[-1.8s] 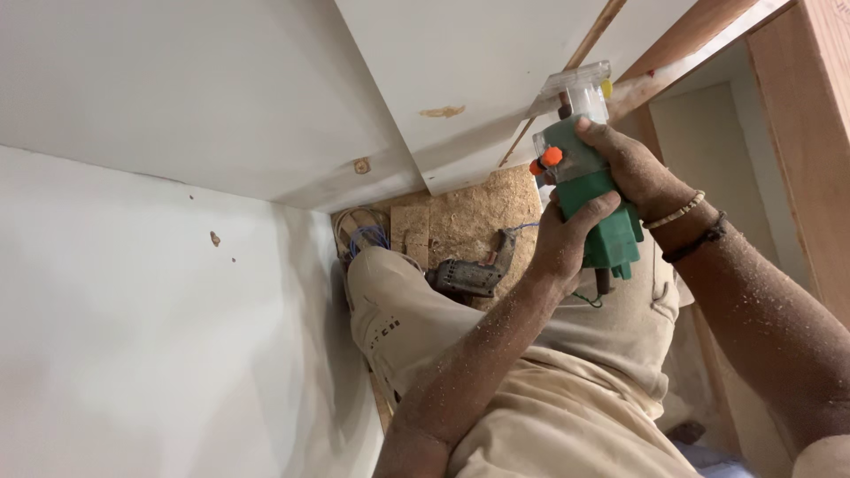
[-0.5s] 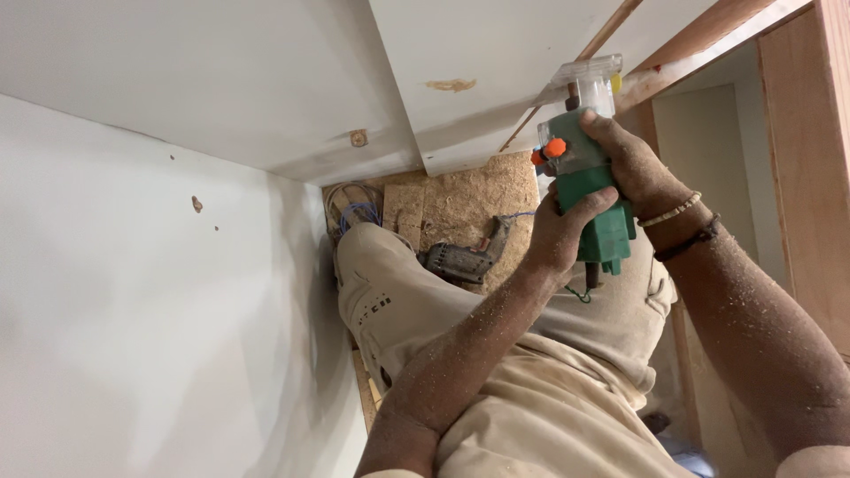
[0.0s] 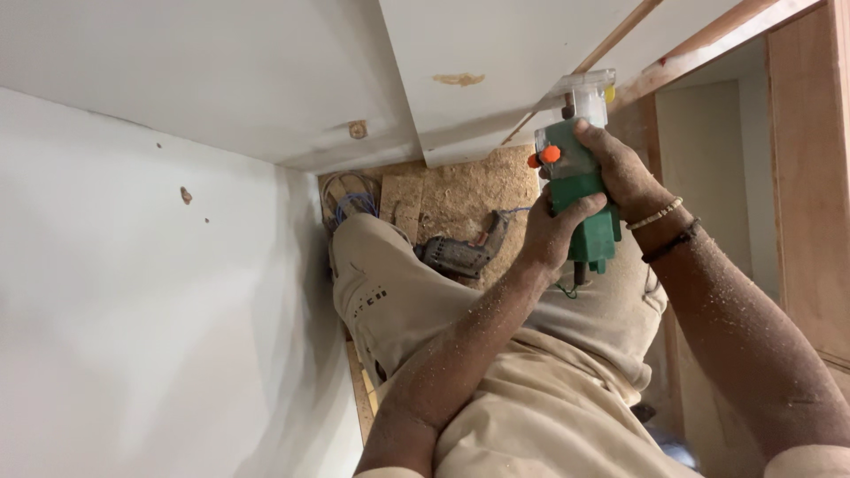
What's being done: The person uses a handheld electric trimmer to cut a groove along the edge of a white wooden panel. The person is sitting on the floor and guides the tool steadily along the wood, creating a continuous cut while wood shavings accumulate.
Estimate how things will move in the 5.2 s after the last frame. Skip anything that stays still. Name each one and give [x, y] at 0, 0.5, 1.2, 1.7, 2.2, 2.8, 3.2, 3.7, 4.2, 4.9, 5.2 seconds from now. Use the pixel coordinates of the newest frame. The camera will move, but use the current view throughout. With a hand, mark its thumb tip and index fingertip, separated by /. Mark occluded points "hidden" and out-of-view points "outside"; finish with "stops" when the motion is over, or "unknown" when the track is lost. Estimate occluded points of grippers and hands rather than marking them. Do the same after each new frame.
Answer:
left hand: [596, 201]/[584, 183] [580, 177]/[584, 192] [571, 158]/[577, 169] [570, 160]/[577, 173] [569, 161]/[573, 175] [570, 162]/[571, 174] [567, 165]/[575, 175] [567, 163]/[572, 181] stops

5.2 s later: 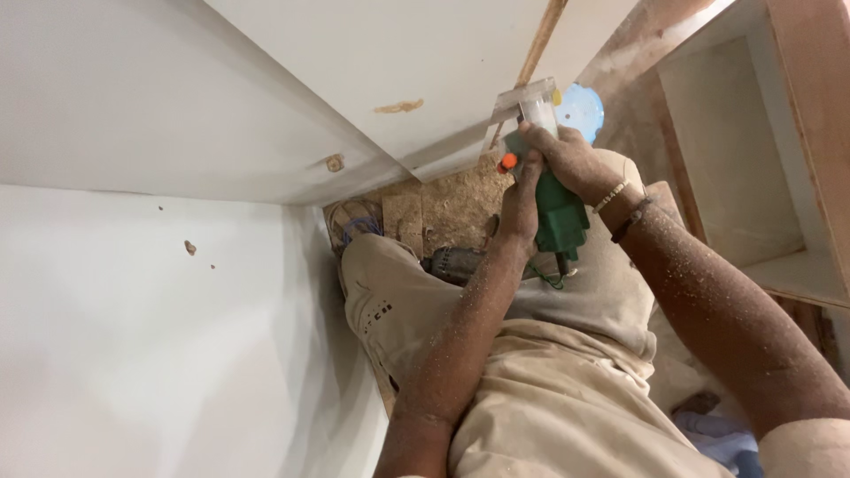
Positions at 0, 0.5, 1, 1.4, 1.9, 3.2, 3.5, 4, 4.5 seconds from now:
green electric trimmer: [547, 174] [546, 175] [547, 176] [546, 178] [542, 187] [537, 191] [531, 194] stops
left hand: [530, 157]/[551, 166] [529, 158]/[554, 170] [529, 159]/[551, 172] [527, 163]/[551, 174] [525, 167]/[543, 169] [518, 177]/[534, 181] [513, 181]/[533, 186] stops
right hand: [527, 129]/[526, 148] [525, 129]/[527, 151] [527, 130]/[526, 152] [526, 132]/[525, 156] [526, 141]/[528, 162] [526, 148]/[523, 150] [517, 151]/[520, 151] [513, 152]/[514, 166] [511, 151]/[512, 163]

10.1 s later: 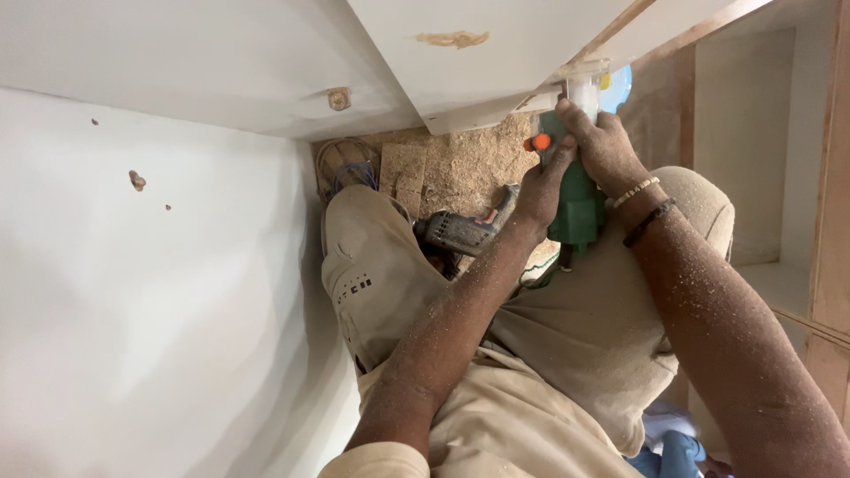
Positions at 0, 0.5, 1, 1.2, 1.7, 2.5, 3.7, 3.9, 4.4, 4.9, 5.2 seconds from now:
green electric trimmer: [575, 161] [575, 162] [574, 159] [573, 161] [579, 159] [583, 152] [585, 140] stops
left hand: [565, 146]/[578, 159] [567, 146]/[578, 162] [566, 145]/[575, 153] [565, 144]/[575, 156] [573, 143]/[581, 150] [579, 137]/[586, 146] [585, 125]/[582, 146] [586, 123]/[578, 141] [585, 126]/[585, 150] [588, 123]/[580, 144] [585, 122]/[578, 148]
right hand: [566, 105]/[560, 129] [565, 106]/[561, 130] [567, 104]/[559, 122] [565, 106]/[559, 127] [575, 99]/[565, 114] [575, 93]/[562, 108] [568, 87]/[556, 101] [564, 87]/[551, 103] [568, 87]/[555, 101] [570, 83]/[557, 98] [564, 87]/[550, 100]

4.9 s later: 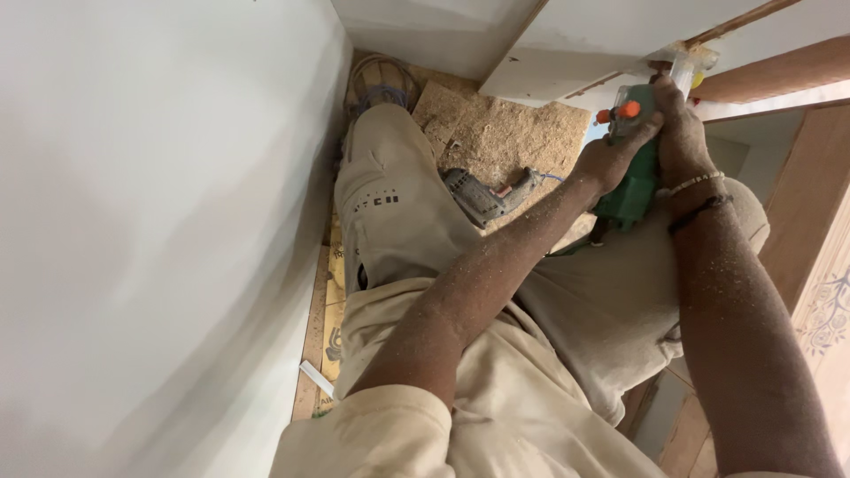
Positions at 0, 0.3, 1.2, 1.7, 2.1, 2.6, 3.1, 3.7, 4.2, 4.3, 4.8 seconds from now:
green electric trimmer: [645, 139] [644, 137] [607, 152] [605, 155] [606, 154] [607, 154] [612, 151] [609, 156] stops
left hand: [654, 126]/[619, 151] [652, 123]/[616, 154] [615, 134]/[602, 158] [613, 135]/[600, 159] [615, 134]/[604, 158] [616, 132]/[608, 157] [615, 131]/[609, 159] [616, 134]/[610, 162] [606, 138]/[596, 160] [606, 137]/[597, 161] [611, 136]/[603, 160]
right hand: [667, 76]/[637, 91] [665, 76]/[633, 90] [626, 96]/[596, 118] [625, 97]/[596, 116] [627, 97]/[598, 117] [625, 98]/[600, 122] [629, 95]/[601, 119] [624, 103]/[601, 122] [621, 104]/[598, 129] stops

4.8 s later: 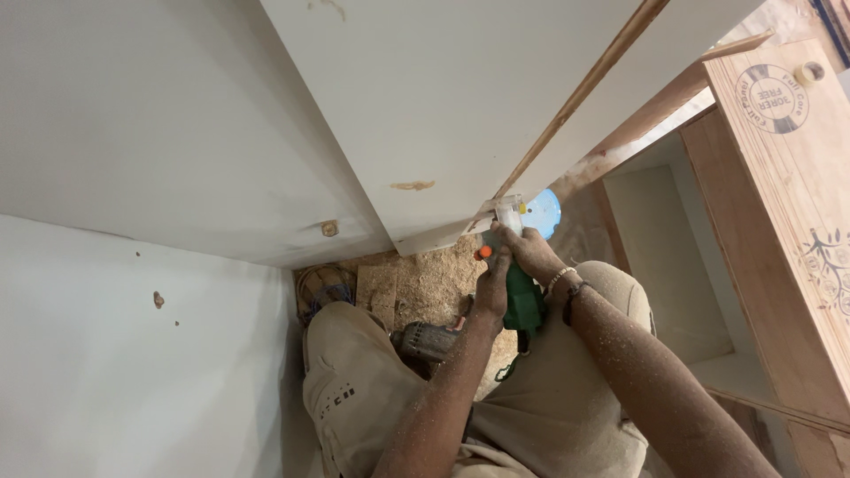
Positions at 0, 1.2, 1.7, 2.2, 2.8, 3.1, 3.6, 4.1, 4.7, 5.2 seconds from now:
left hand: [502, 250]/[516, 260] [500, 251]/[517, 263] [499, 253]/[516, 264] [498, 254]/[513, 265] [500, 255]/[515, 266] [500, 255]/[514, 264] [494, 254]/[510, 268] [492, 257]/[509, 268] stops

